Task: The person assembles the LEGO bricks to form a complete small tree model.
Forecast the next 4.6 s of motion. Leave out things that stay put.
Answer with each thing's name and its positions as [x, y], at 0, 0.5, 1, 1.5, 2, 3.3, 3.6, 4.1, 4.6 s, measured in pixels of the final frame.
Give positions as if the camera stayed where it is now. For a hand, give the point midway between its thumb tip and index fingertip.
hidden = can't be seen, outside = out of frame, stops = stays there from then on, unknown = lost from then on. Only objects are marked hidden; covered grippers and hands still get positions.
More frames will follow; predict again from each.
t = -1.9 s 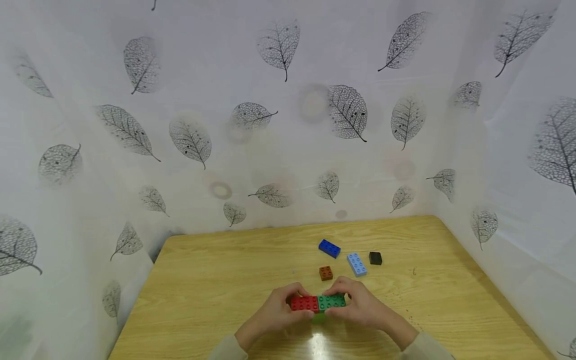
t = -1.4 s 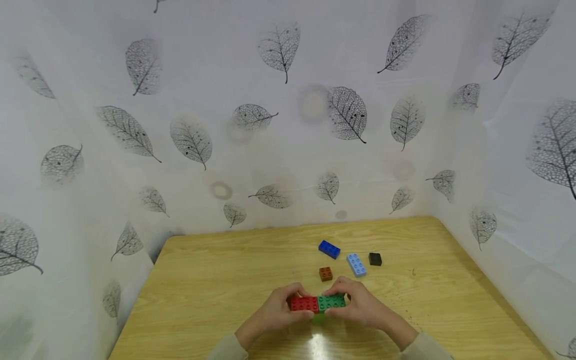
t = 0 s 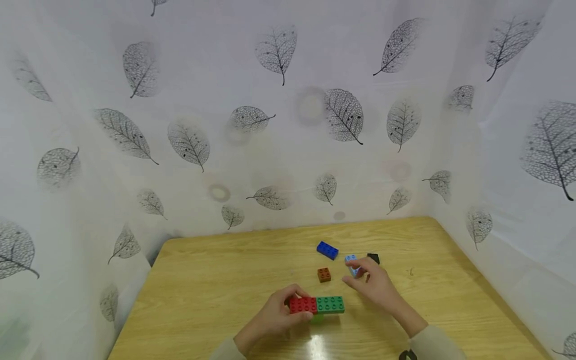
light blue 2x4 brick: [352, 263] [352, 263] [354, 266] [355, 265] [346, 264] [313, 298] [311, 301] stops
right hand: [343, 273] [359, 269] [357, 271] [361, 270] [351, 270] [320, 302] [319, 305] stops

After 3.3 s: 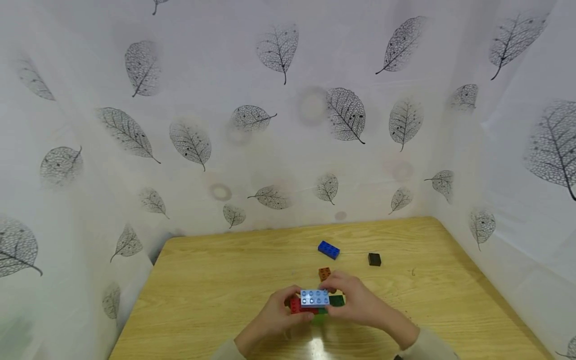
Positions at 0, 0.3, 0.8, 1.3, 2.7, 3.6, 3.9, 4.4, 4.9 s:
right hand: [321, 301] [320, 304] [318, 305] [318, 306] [317, 306] [316, 304] [334, 274] [369, 259] [373, 258]

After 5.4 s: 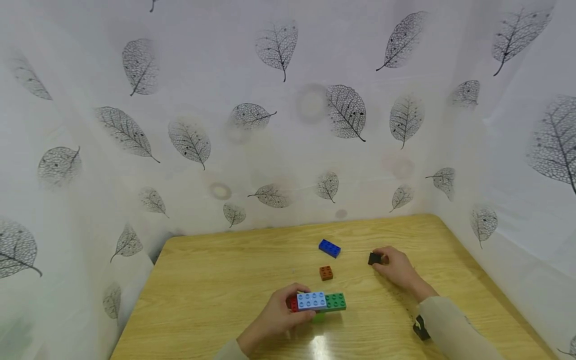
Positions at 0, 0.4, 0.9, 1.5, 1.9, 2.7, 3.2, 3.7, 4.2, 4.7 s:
black 2x2 brick: [374, 258] [365, 259] [348, 270] [334, 290] [333, 297] stops
right hand: [373, 259] [363, 260] [345, 273] [330, 292] [329, 298] [330, 301] [329, 301] [329, 301] [332, 269] [336, 253]

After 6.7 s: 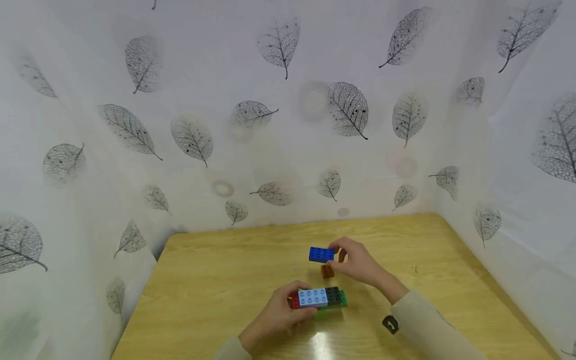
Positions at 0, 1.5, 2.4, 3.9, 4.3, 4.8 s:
dark blue 2x4 brick: [321, 255] [320, 292] stops
right hand: [328, 259] [326, 295] [327, 297] [329, 265] [328, 268] [329, 272]

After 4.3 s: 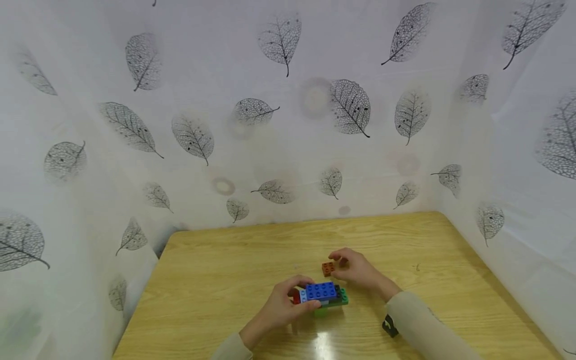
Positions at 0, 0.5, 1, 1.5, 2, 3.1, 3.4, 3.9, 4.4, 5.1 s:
LEGO tree base of red, green and lime bricks: [321, 304] [321, 304] [321, 304] [321, 304] [322, 305] [320, 305] [321, 305] [321, 304] [312, 288] [308, 272]
light blue 2x4 brick: [306, 297] [306, 297] [306, 297] [305, 296] [304, 295] [303, 295] [303, 295] [303, 295] [304, 278] [300, 260]
black 2x2 brick: [337, 292] [337, 292] [337, 292] [337, 292] hidden [337, 290] [337, 290] [337, 290] [325, 276] [318, 258]
dark blue 2x4 brick: [320, 291] [320, 291] [320, 291] [320, 291] [316, 293] [312, 292] [312, 292] [312, 292] [309, 271] [305, 252]
orange-brown 2x2 brick: [328, 268] [328, 268] [327, 265] [326, 265] [322, 282] [321, 287] [320, 286] [320, 286] [308, 261] [303, 244]
left hand: [317, 294] [317, 293] [317, 294] [317, 294] [317, 293] [316, 294] [317, 294] [315, 294] [304, 271] [300, 258]
right hand: [330, 267] [330, 270] [329, 268] [327, 269] [323, 284] [324, 292] [324, 293] [320, 289] [316, 272] [313, 260]

